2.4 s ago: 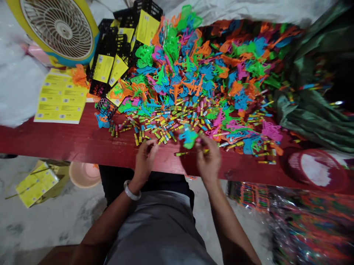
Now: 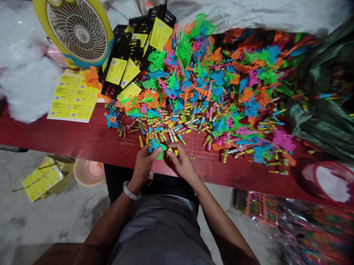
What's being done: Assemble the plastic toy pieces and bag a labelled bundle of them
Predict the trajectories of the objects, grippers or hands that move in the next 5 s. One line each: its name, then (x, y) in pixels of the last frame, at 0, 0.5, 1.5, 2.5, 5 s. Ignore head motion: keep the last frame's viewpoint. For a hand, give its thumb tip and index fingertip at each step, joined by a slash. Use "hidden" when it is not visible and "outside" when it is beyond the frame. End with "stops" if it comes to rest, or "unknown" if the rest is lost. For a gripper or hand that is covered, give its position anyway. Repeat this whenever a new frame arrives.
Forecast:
blue and green toy plane: hidden hidden (127, 121) (153, 150) hidden
small yellow tube: hidden hidden (181, 148) (164, 150) hidden
left hand: (163, 148)/(162, 147) (163, 148)/(162, 146) (136, 121)/(136, 123) (157, 145)/(157, 142) (135, 110)/(131, 105)
right hand: (168, 151)/(167, 149) (165, 153)/(167, 151) (173, 148)/(173, 142) (162, 151)/(157, 147) (191, 125)/(186, 125)

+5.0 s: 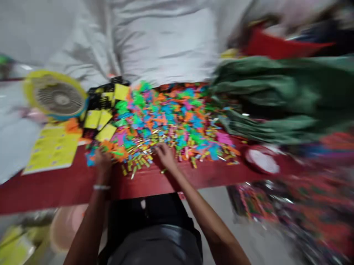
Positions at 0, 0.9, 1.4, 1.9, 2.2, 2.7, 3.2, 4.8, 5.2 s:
orange and green toy plane: hidden (123, 173) (133, 178) (136, 178) (129, 182) (131, 186) (131, 189) hidden hidden
orange and green toy plane: hidden hidden hidden (116, 159) (116, 159) (116, 159) (116, 159) (126, 166) (120, 168)
small yellow and blue tube: hidden hidden (150, 164) (149, 168) (141, 176) (139, 175) (139, 184) hidden hidden
left hand: (113, 145)/(109, 142) (126, 178)/(125, 174) (131, 181)/(132, 180) (134, 184)/(127, 173) (128, 177)/(130, 179) (132, 179)/(133, 179) (136, 181)/(134, 181) (123, 168)/(124, 166) (117, 168)/(119, 169)
right hand: (157, 147)/(154, 147) (151, 164)/(143, 165) (145, 168)/(145, 165) (141, 173)/(146, 170) (136, 181)/(138, 178) (137, 177)/(140, 175) (137, 187)/(140, 187) (135, 167)/(136, 169) (139, 164)/(141, 166)

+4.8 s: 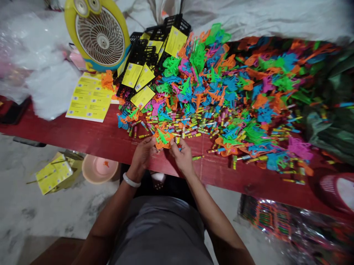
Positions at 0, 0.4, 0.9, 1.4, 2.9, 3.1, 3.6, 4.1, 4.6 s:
orange and green toy plane: (160, 138) (152, 139) (159, 150) (157, 150) hidden hidden hidden hidden hidden
orange and green toy plane: (165, 138) (172, 138) (155, 132) (155, 132) (157, 147) (158, 150) (160, 150) (161, 150) hidden
left hand: (158, 140)/(158, 137) (151, 137)/(151, 139) (163, 146)/(162, 144) (162, 148)/(162, 147) (160, 147)/(159, 146) (165, 149)/(162, 148) (166, 149)/(163, 149) (167, 151)/(163, 151) (157, 145)/(157, 141)

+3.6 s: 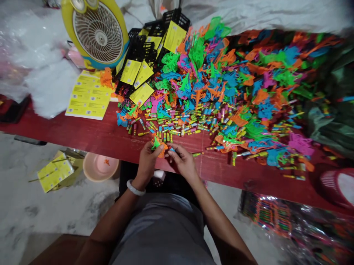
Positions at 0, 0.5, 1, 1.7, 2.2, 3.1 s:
blue and orange toy plane: hidden hidden (127, 114) (127, 114) (127, 114) (124, 108)
left hand: (165, 145)/(162, 145) (166, 147)/(162, 148) (156, 142)/(156, 138) (146, 148)/(146, 138) (145, 145)/(146, 143) (131, 114)/(132, 114)
right hand: (168, 151)/(165, 144) (167, 155)/(164, 149) (178, 144)/(170, 136) (157, 143)/(149, 141) (155, 147)/(156, 143) (166, 143)/(170, 144)

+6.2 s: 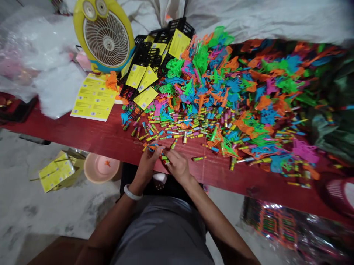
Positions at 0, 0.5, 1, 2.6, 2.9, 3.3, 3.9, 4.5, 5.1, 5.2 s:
blue and orange toy plane: (152, 148) (159, 152) (160, 153) hidden hidden hidden hidden hidden hidden hidden
blue toy plane: (125, 118) (125, 118) (125, 118) (128, 136) (144, 143) (150, 150) (156, 154) (174, 156) hidden hidden
small yellow-green tube: (166, 160) (173, 151) (172, 151) hidden hidden hidden hidden hidden hidden hidden
small white and yellow tube: hidden hidden hidden (160, 144) (160, 139) (164, 155) (169, 153) (183, 157) hidden hidden
left hand: (161, 147)/(161, 146) (164, 149)/(161, 149) (165, 150)/(162, 151) (127, 143)/(125, 141) (140, 148)/(138, 145) (154, 147)/(153, 149) (162, 151)/(159, 152) (174, 155)/(172, 155) (153, 126)/(156, 127) (152, 126)/(155, 126)
right hand: (163, 158)/(161, 155) (169, 151)/(169, 149) (170, 153)/(168, 151) (151, 144)/(152, 144) (153, 139)/(154, 139) (158, 153)/(160, 155) (165, 152)/(161, 150) (185, 155)/(180, 150) (181, 140)/(180, 139) (177, 136)/(177, 136)

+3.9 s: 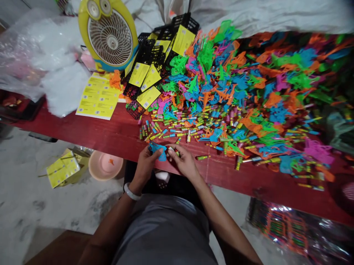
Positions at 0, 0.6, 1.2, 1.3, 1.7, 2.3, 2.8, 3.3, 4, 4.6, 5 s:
blue toy plane: (159, 152) (177, 153) hidden hidden hidden hidden hidden hidden hidden hidden hidden
pink and blue toy plane: (152, 107) (152, 107) (152, 107) (152, 107) (147, 113) (144, 118) (169, 140) (166, 148) (166, 152) (165, 156) (199, 139)
small white and yellow tube: (172, 151) (186, 155) hidden hidden hidden hidden hidden hidden hidden hidden hidden
left hand: (165, 149)/(162, 150) (177, 153)/(176, 153) (156, 124)/(159, 125) (155, 124)/(158, 124) (162, 139)/(165, 135) (145, 117)/(144, 120) (166, 148)/(163, 140) (167, 146)/(166, 142) (171, 149)/(169, 144) (170, 152)/(168, 151) (157, 126)/(155, 120)
right hand: (168, 150)/(164, 148) (189, 153)/(184, 148) (184, 138)/(184, 138) (180, 133)/(180, 134) (203, 132)/(208, 142) (188, 136)/(188, 134) (174, 142)/(174, 141) unknown

